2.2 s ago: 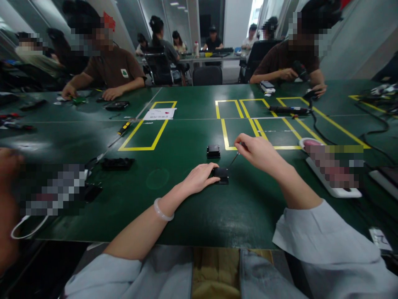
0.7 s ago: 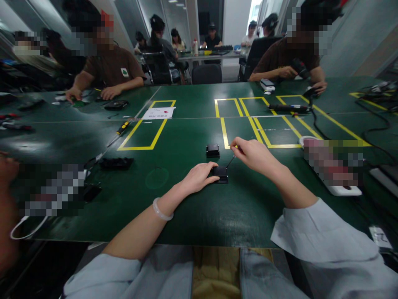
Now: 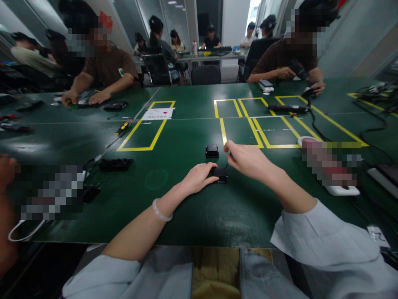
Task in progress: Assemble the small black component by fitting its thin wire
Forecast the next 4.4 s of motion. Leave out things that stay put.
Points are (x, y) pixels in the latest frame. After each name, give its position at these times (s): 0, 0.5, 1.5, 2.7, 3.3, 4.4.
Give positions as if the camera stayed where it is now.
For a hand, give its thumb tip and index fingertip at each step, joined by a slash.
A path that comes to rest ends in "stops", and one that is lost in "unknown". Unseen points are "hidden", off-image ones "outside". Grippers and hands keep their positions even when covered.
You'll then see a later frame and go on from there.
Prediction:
thin screwdriver: (228, 154) (228, 154) (239, 155) (239, 159) (241, 158) (230, 160)
right hand: (229, 154)/(226, 151) (228, 153)/(226, 150) (237, 148)/(238, 151) (241, 158)/(238, 160) (243, 156)/(241, 157) (225, 177)/(225, 165)

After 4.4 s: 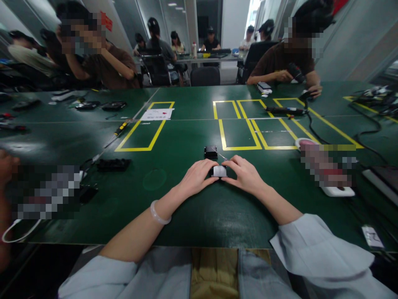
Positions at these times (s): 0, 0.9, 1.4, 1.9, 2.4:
small black plastic housing: (215, 174) (213, 173) (176, 166) (143, 162) (137, 161)
left hand: (219, 178)/(219, 168) (216, 181)/(216, 170) (173, 171)/(175, 162) (143, 166)/(134, 163) (178, 162)/(175, 157)

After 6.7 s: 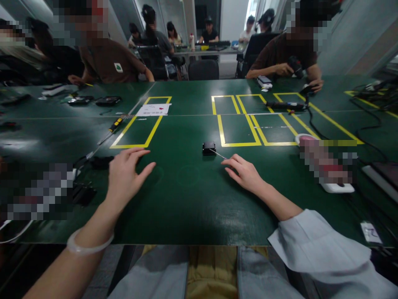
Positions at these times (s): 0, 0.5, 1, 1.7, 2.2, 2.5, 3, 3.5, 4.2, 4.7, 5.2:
small black box component: (209, 149) (210, 148) (212, 160) (216, 177) stops
thin screwdriver: (225, 159) (234, 156) (233, 153) (246, 156) (238, 163) (237, 165) (234, 167) stops
left hand: (153, 164)/(149, 153) (212, 154)/(213, 138) (214, 165)/(214, 154) (219, 183)/(219, 172) stops
right hand: (228, 170)/(222, 165) (236, 162)/(229, 160) (238, 159)/(229, 154) (242, 154)/(242, 157) (233, 161)/(234, 164) (232, 162)/(233, 165) (228, 165)/(230, 169) (227, 161)/(230, 163) (227, 161)/(228, 161) (229, 161)/(233, 167) (230, 161)/(237, 170)

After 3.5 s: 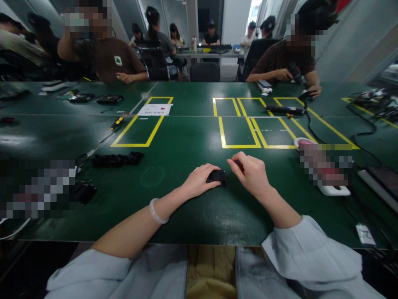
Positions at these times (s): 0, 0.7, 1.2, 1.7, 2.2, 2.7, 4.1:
small black box component: (217, 177) (218, 177) (218, 177) (218, 177) (218, 178) (216, 176) (210, 169)
thin screwdriver: (234, 166) (234, 166) (235, 167) (235, 168) (233, 165) (231, 164) (223, 158)
left hand: (221, 183)/(221, 172) (221, 184)/(222, 172) (222, 184)/(222, 173) (222, 183)/(222, 173) (221, 183)/(221, 173) (219, 181)/(219, 171) (213, 174)/(214, 165)
right hand: (229, 162)/(232, 164) (229, 162)/(230, 162) (231, 162)/(235, 168) (232, 162)/(239, 171) (229, 160)/(230, 161) (227, 160)/(228, 160) (220, 157)/(221, 157)

